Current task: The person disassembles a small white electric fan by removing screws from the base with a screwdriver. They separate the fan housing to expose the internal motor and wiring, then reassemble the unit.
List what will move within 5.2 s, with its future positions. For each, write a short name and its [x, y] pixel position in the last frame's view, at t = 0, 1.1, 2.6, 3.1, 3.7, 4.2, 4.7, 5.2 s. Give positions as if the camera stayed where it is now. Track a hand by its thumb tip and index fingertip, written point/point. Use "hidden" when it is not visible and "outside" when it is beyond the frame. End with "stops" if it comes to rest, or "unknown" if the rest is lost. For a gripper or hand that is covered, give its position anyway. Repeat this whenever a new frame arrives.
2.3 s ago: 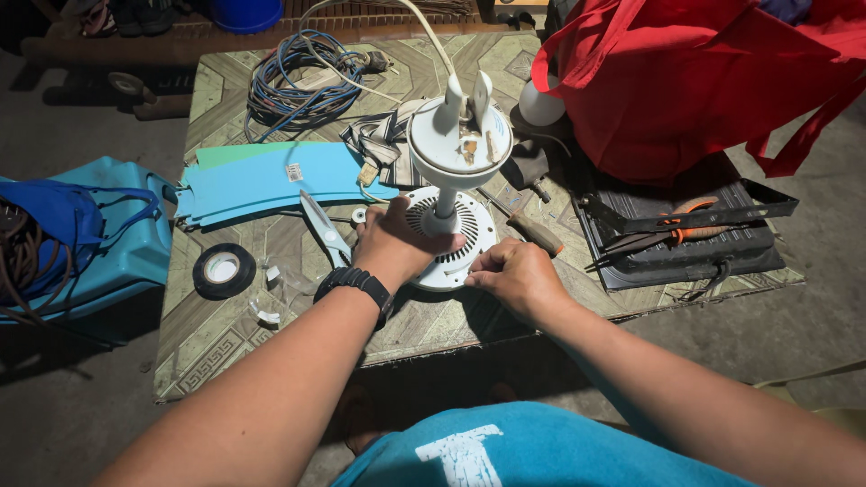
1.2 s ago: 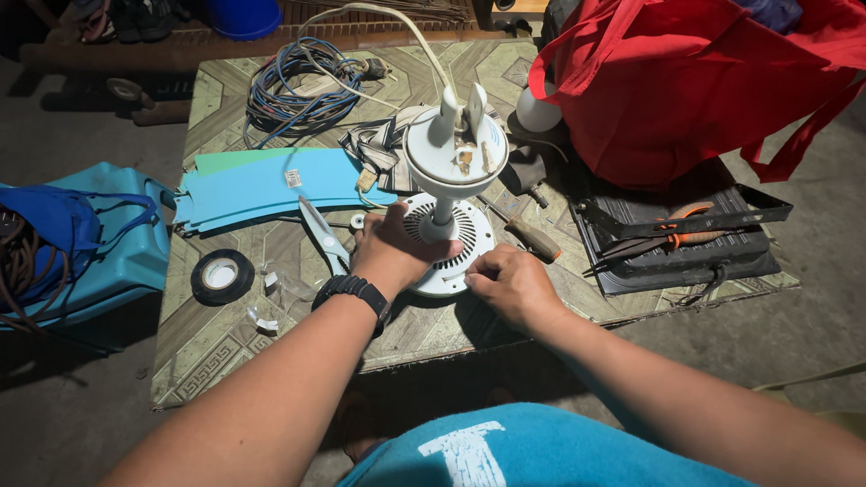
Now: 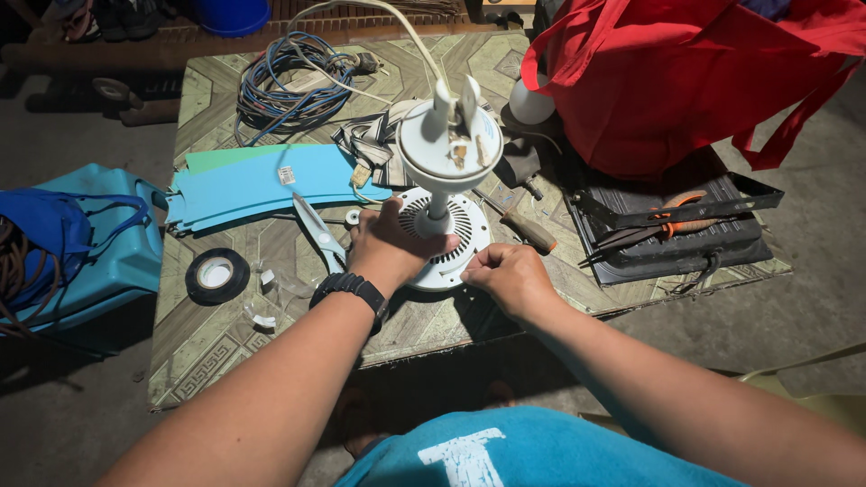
screwdriver with orange-tipped handle: [511, 221] [511, 221] [576, 203] [586, 258] [568, 263] [566, 262] [533, 230] [513, 222]
right hand: [466, 274]/[472, 276] [466, 275]/[473, 274] [601, 229]/[594, 222] [615, 279]/[597, 251] [593, 281]/[582, 255] [590, 280]/[580, 256] [548, 237]/[547, 200] [510, 212]/[520, 175]

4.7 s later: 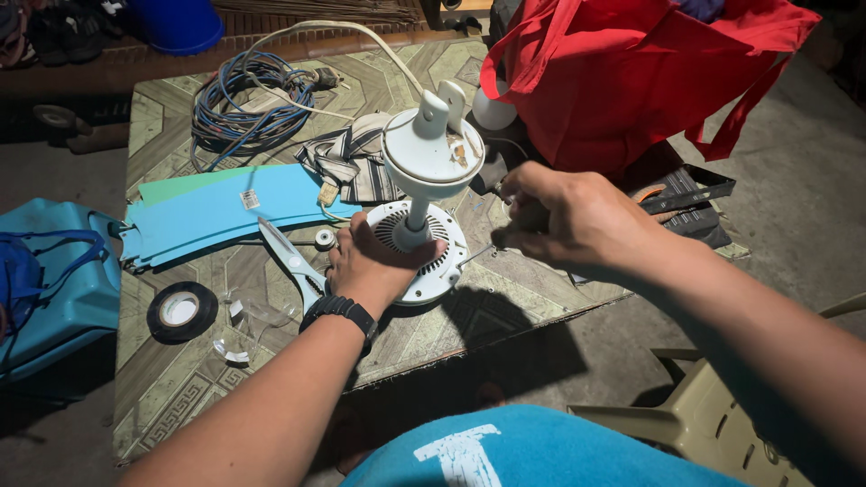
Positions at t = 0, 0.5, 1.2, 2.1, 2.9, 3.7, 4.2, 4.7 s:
screwdriver with orange-tipped handle: [503, 237] [483, 230] [482, 228] [486, 227] [485, 225] [481, 225] [478, 226] [475, 234]
right hand: [519, 242]/[515, 206] [480, 220]/[487, 183] [479, 212]/[481, 182] [491, 199]/[490, 165] [493, 201]/[492, 166] [486, 199]/[485, 163] [490, 199]/[481, 163] [489, 204]/[479, 179]

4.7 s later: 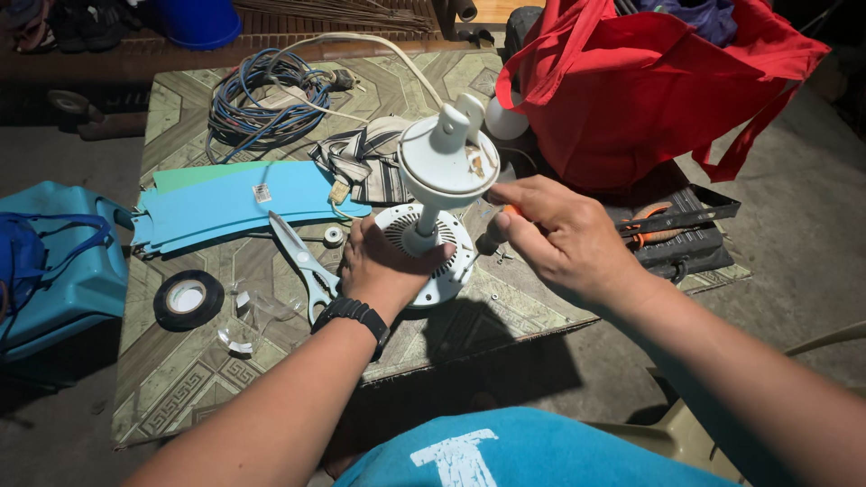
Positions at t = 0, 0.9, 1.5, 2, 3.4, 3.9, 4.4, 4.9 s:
left hand: [453, 251]/[366, 212] [450, 243]/[427, 226] [449, 241]/[424, 227] [450, 242]/[425, 228] [438, 251]/[425, 223] [394, 266]/[350, 224] [394, 281]/[357, 241] [400, 313]/[390, 305]
right hand: [504, 214]/[495, 189] [498, 216]/[499, 184] [506, 223]/[496, 184] [507, 217]/[501, 166] [506, 219]/[505, 172] [507, 221]/[507, 177] [509, 225]/[504, 182] [511, 220]/[514, 183]

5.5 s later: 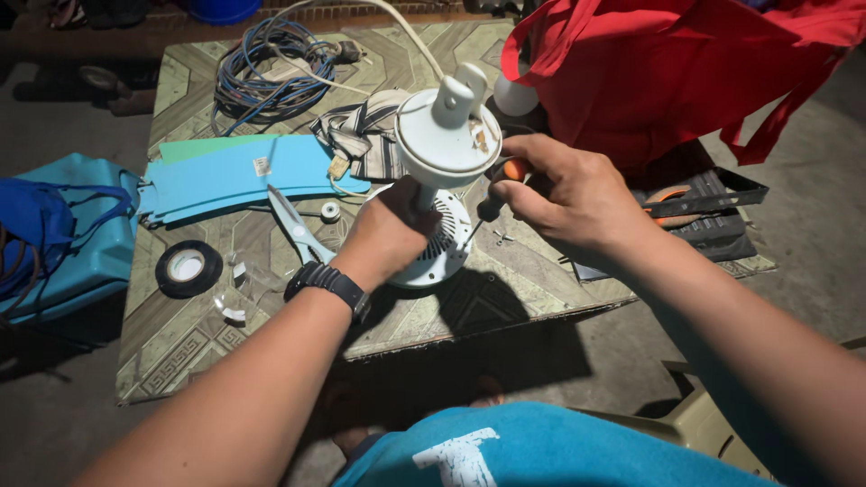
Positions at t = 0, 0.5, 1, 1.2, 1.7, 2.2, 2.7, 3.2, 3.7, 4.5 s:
right hand: [501, 189]/[501, 148] [501, 183]/[498, 148] [499, 189]/[500, 149] [505, 189]/[496, 137] [501, 190]/[495, 137] [486, 194]/[497, 149] [489, 188]/[508, 162] [484, 188]/[498, 130] [487, 184]/[491, 128] [499, 175]/[500, 120]

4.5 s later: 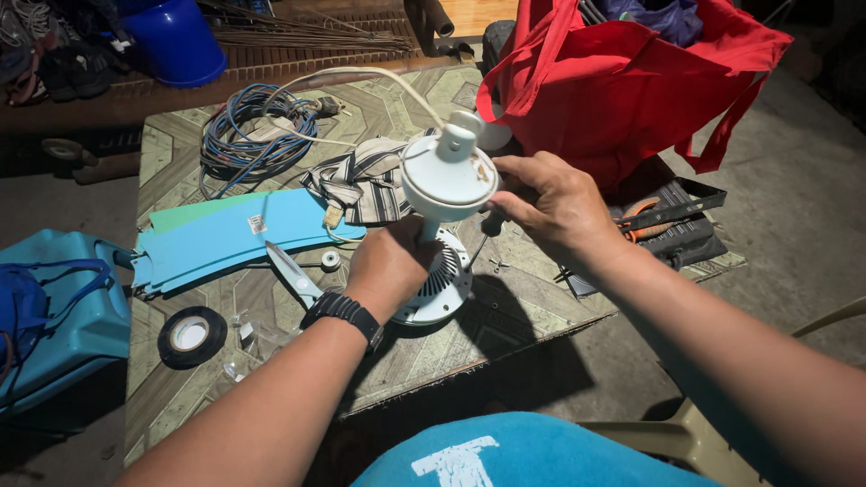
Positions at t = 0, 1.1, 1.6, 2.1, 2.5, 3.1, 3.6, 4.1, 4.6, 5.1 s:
right hand: [496, 208]/[492, 158] [496, 210]/[499, 161] [489, 212]/[492, 149] [490, 203]/[504, 140] [493, 213]/[492, 145] [501, 204]/[497, 160] [497, 226]/[501, 180] [519, 220]/[515, 168] [504, 222]/[498, 172] [498, 224]/[499, 185]

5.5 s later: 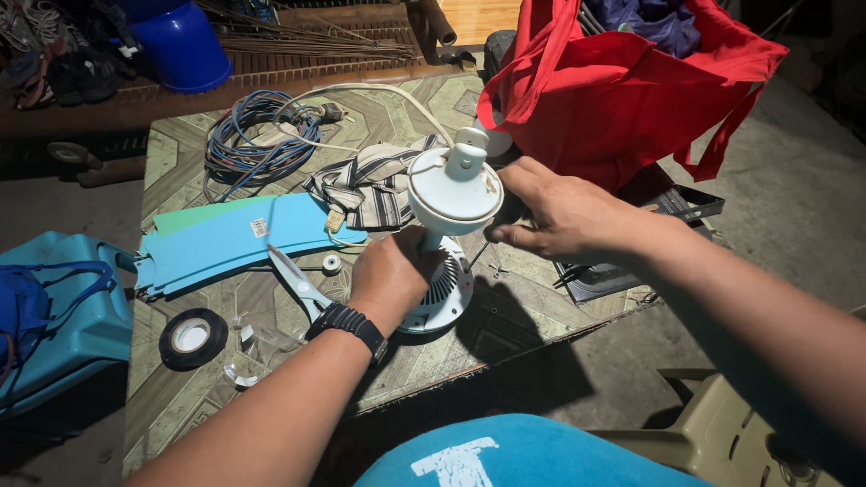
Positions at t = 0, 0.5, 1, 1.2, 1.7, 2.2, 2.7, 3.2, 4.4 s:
small white electric fan: [436, 237] [436, 237] [435, 239] [434, 236] [433, 232] [436, 234] [434, 229] [427, 229] [399, 230]
screwdriver with orange-tipped handle: [494, 233] [492, 234] [493, 233] [492, 235] [491, 232] [491, 237] [491, 244] [486, 235] [552, 214]
left hand: [442, 255]/[428, 246] [442, 256]/[430, 245] [440, 258]/[430, 250] [441, 255]/[429, 248] [440, 257]/[428, 243] [439, 262]/[429, 246] [437, 255]/[430, 235] [431, 256]/[421, 238] [414, 247]/[402, 243]
right hand: [507, 231]/[498, 191] [498, 224]/[485, 189] [498, 219]/[515, 195] [500, 232]/[499, 199] [495, 218]/[518, 198] [493, 228]/[505, 196] [491, 228]/[511, 205] [487, 218]/[509, 198] [581, 172]/[582, 186]

